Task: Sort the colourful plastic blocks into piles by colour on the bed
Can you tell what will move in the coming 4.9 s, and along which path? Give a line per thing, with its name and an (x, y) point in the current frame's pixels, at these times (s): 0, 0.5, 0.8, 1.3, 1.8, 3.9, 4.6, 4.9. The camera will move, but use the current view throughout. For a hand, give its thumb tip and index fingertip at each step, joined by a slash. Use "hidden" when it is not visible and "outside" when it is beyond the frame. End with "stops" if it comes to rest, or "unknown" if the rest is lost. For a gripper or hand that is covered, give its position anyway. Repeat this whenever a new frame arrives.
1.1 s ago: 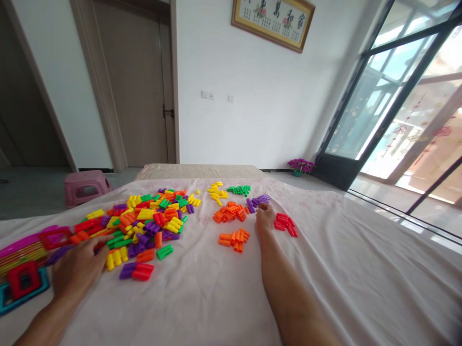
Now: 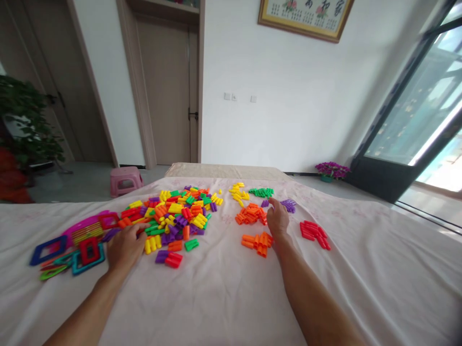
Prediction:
purple block: (198, 231) (198, 231) (209, 226) (228, 209) hidden (267, 206) stops
yellow block: (199, 221) (199, 221) (199, 221) (199, 221) (199, 221) (199, 221) (213, 224) (224, 215)
right hand: (272, 208)/(267, 198) (198, 237)/(197, 232) (207, 229)/(204, 228) (227, 208)/(224, 206) unknown

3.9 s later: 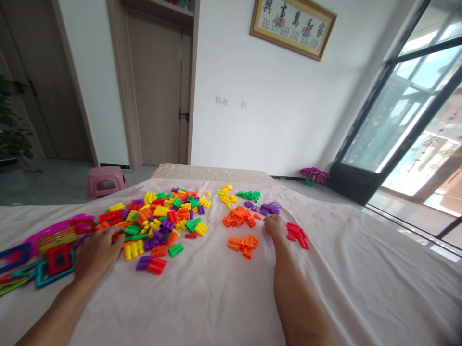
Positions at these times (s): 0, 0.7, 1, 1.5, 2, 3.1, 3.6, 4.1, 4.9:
yellow block: (201, 229) (201, 227) (213, 218) (211, 189) stops
green block: (193, 225) (193, 225) (193, 225) (193, 225) (190, 226) (248, 198) (255, 201) (255, 201) hidden
small green peg block: hidden hidden hidden hidden hidden (198, 225) (198, 225) (198, 225) (247, 198)
right hand: (268, 220)/(265, 219) (199, 229)/(201, 219) (211, 221)/(211, 223) (214, 218)/(207, 212) (194, 229)/(190, 218) (248, 202)/(245, 197) (258, 211)/(253, 208) (217, 222)/(210, 217) (246, 202)/(243, 197)

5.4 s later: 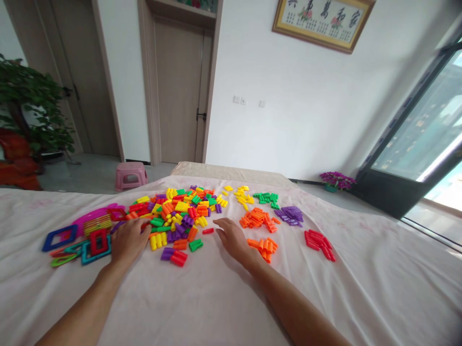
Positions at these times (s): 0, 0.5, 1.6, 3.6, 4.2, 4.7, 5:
small red peg block: (208, 231) (215, 230) (305, 230) hidden hidden hidden hidden
bunch of red blocks: (319, 243) (319, 243) (313, 237) hidden (305, 236) stops
right hand: (220, 230)/(213, 223) (220, 230)/(215, 228) (300, 229)/(308, 227) unknown

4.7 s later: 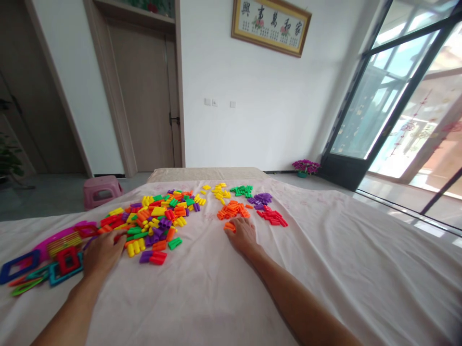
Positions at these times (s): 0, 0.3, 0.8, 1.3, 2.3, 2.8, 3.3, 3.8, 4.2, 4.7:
green double block: (175, 243) (175, 243) (175, 243) (195, 217) hidden hidden hidden hidden hidden hidden
yellow block: (180, 222) (180, 222) (180, 222) (180, 222) (180, 222) (183, 220) (215, 194) hidden hidden hidden
yellow block: hidden hidden (198, 199) (198, 199) (198, 199) (198, 199) (198, 199) (197, 197) (208, 189) hidden
right hand: (227, 228)/(229, 222) (228, 224)/(226, 219) (183, 240)/(181, 235) (195, 219)/(195, 216) (191, 222)/(186, 220) (183, 223)/(185, 218) (214, 198)/(214, 193) (202, 202)/(197, 192) (211, 193)/(211, 188) (220, 199)/(217, 197)

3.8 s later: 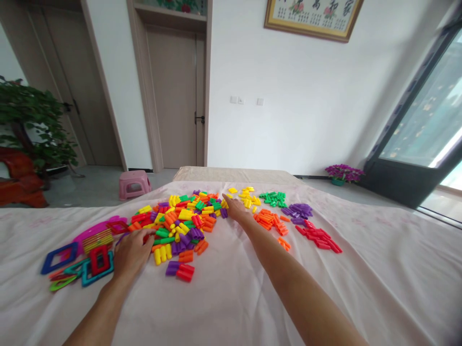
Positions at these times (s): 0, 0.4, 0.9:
yellow block: (225, 203) (238, 195) hidden
right hand: (228, 208)/(224, 196) (239, 199)/(238, 193) (250, 207)/(245, 203)

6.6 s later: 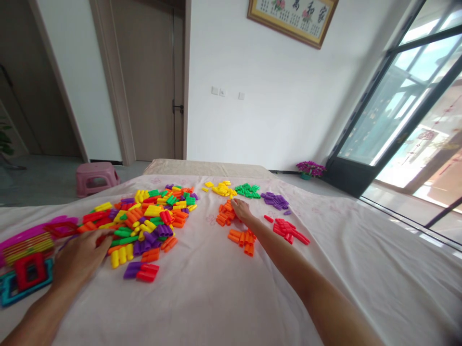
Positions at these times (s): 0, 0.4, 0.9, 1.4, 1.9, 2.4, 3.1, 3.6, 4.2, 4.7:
bunch of red blocks: (289, 231) (289, 231) (277, 223) (264, 216) (265, 216) (271, 219) stops

